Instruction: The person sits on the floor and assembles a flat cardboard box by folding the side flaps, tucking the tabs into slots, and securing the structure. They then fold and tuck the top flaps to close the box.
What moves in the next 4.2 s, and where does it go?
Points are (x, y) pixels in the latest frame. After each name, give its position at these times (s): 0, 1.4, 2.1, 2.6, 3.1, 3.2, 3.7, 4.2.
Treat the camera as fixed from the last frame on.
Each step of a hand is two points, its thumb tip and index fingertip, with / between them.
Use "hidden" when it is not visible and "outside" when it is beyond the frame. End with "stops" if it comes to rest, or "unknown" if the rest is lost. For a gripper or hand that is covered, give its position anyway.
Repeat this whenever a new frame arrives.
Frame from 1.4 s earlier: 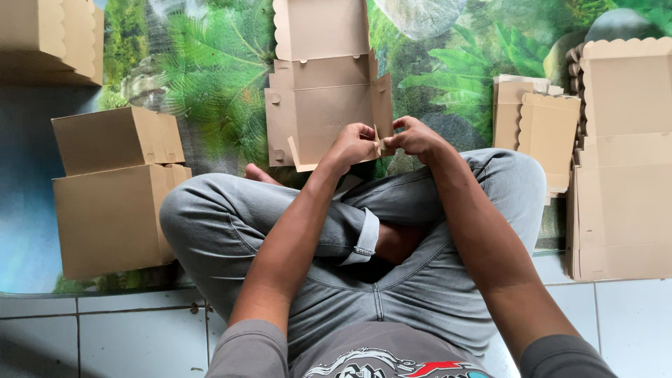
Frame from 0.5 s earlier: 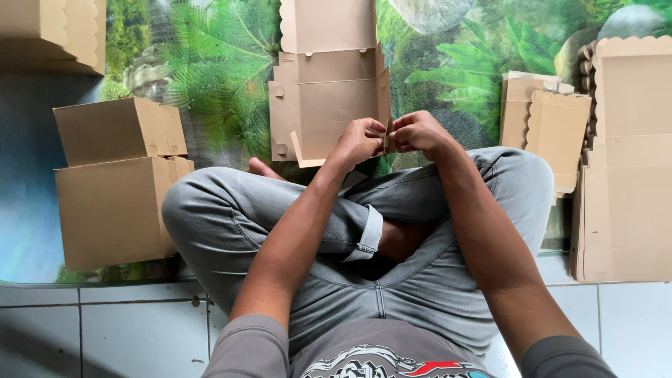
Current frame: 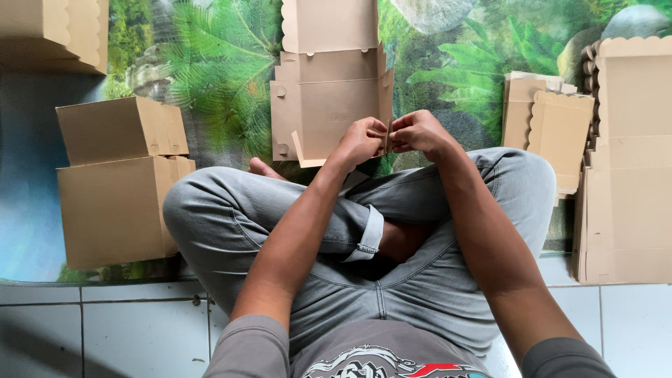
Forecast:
brown cardboard box with scalloped lid: (335, 86) (355, 84) (365, 86) stops
left hand: (380, 142)/(386, 131) (341, 99)/(352, 90) (335, 147)/(311, 125) (349, 149)/(331, 130) (357, 149)/(336, 130) (357, 148)/(336, 131) (349, 148)/(339, 139) (351, 143)/(337, 138)
right hand: (389, 138)/(386, 131) (418, 133)/(423, 119) (349, 160)/(353, 158) (353, 148)/(352, 151) (353, 144)/(352, 154) (354, 144)/(352, 155) (352, 154)/(351, 155) (352, 152)/(350, 156)

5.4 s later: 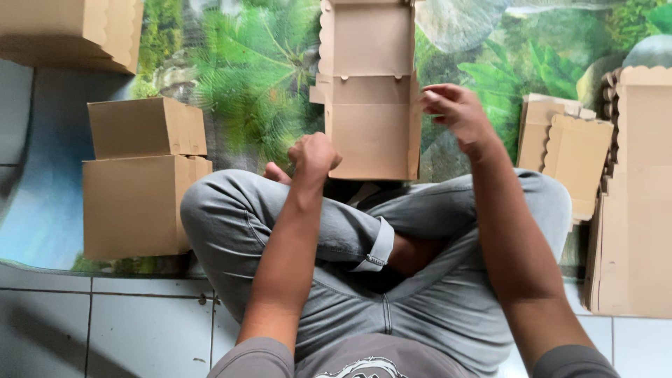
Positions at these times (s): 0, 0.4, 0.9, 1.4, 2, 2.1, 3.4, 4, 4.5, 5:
left hand: (330, 153)/(321, 150) (331, 109)/(304, 91) (325, 104)/(332, 91) (322, 99)/(323, 91) (413, 99)/(405, 94) (412, 98)/(406, 94) (402, 104)/(403, 108) (412, 101)/(409, 105) (409, 108)/(401, 109) (407, 122)/(401, 116)
right hand: (426, 94)/(424, 89) (431, 75)/(430, 69) (411, 77)/(413, 60) (423, 74)/(412, 74) (425, 85)/(412, 89) (425, 86)/(412, 89) (410, 100)/(418, 93) (413, 99)/(413, 94) (416, 104)/(411, 96) (415, 98)/(410, 95)

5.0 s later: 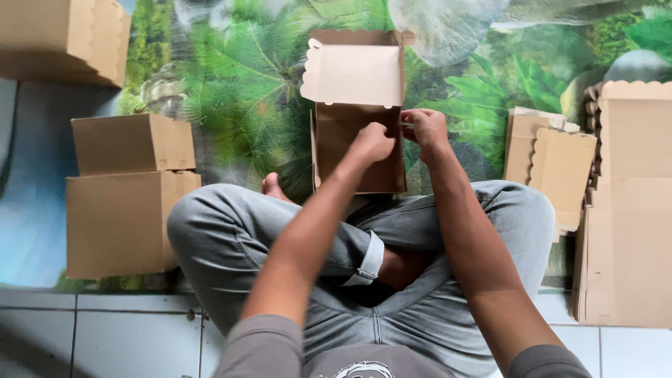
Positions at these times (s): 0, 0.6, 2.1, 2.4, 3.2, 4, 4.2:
left hand: (396, 141)/(390, 134) (323, 122)/(316, 119) (326, 128)/(319, 118) (325, 129)/(319, 119) (324, 124)/(320, 126) (318, 132)/(321, 135) (326, 127)/(319, 128)
right hand: (404, 117)/(399, 113) (331, 122)/(332, 123) (334, 122)/(331, 124) (330, 123)/(329, 125) (327, 122)/(326, 125) (328, 144)/(323, 146) (334, 138)/(330, 137)

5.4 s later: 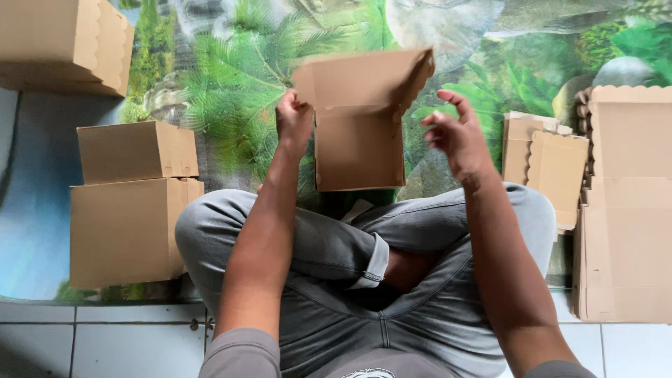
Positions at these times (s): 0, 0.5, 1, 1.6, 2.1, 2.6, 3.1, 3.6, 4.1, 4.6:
brown cardboard box with scalloped lid: (359, 118) (358, 143) (350, 136) (338, 131) stops
left hand: (308, 109)/(311, 98) (325, 125)/(299, 134) (397, 181)/(367, 129) (385, 159)/(376, 168) (380, 155)/(374, 152) (374, 154)/(372, 151) (373, 146)/(373, 145) (375, 140)/(373, 141) (381, 141)/(378, 144) (380, 142)/(378, 143)
right hand: (433, 114)/(440, 96) (401, 130)/(411, 107) (385, 156)/(395, 132) (379, 151)/(388, 130) (393, 146)/(388, 124) (395, 146)/(387, 126) (397, 137)/(399, 136) (394, 131)/(396, 127) (392, 133)/(395, 133) (389, 134)/(392, 134)

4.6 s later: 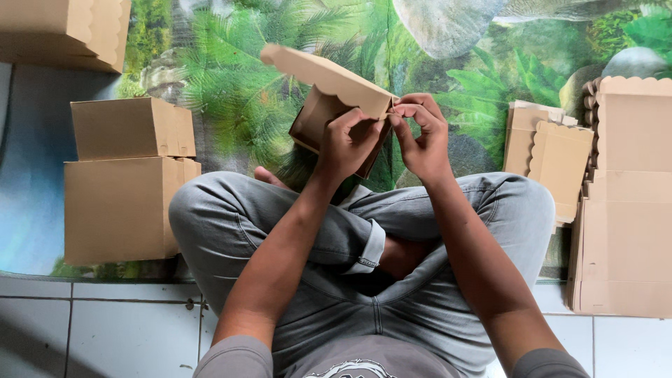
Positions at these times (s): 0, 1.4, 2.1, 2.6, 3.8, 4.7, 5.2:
brown cardboard box with scalloped lid: (337, 107) (333, 108) (331, 101) (331, 99) (397, 122) stops
left hand: (381, 122)/(379, 123) (378, 119)/(375, 123) (384, 113)/(380, 121) (392, 120)/(381, 104) (346, 92)/(344, 89) (350, 98)/(359, 90) (354, 99)/(365, 93)
right hand: (391, 114)/(394, 114) (383, 119)/(393, 106) (385, 123)/(390, 96) (383, 117)/(395, 84) (464, 99)/(477, 99) (376, 116)/(381, 127) (385, 120)/(385, 127)

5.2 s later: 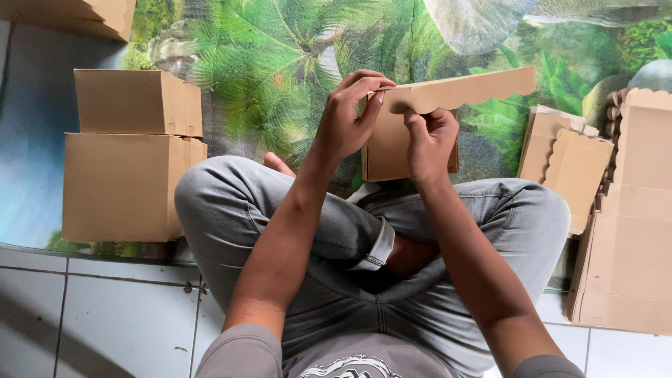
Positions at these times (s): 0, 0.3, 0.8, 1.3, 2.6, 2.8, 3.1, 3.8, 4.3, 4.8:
brown cardboard box with scalloped lid: (422, 122) (421, 125) (420, 123) (419, 122) (420, 121) (422, 121) (419, 119) (419, 113) (422, 122) (412, 113)
left hand: (382, 92)/(394, 86) (381, 91)/(395, 84) (386, 91)/(392, 90) (389, 95)/(393, 96) (394, 106)/(392, 111) (378, 90)/(398, 112) (382, 90)/(388, 104) (384, 98)/(382, 106) (377, 101)/(378, 96) (369, 89)/(369, 108)
right hand: (408, 115)/(407, 124) (389, 112)/(392, 119) (407, 107)/(405, 111) (401, 107)/(402, 110) (411, 107)/(405, 111) (412, 109)/(407, 115) (405, 114)/(404, 126) (397, 119)/(395, 129) (549, 75)/(518, 72) (458, 122)/(464, 97)

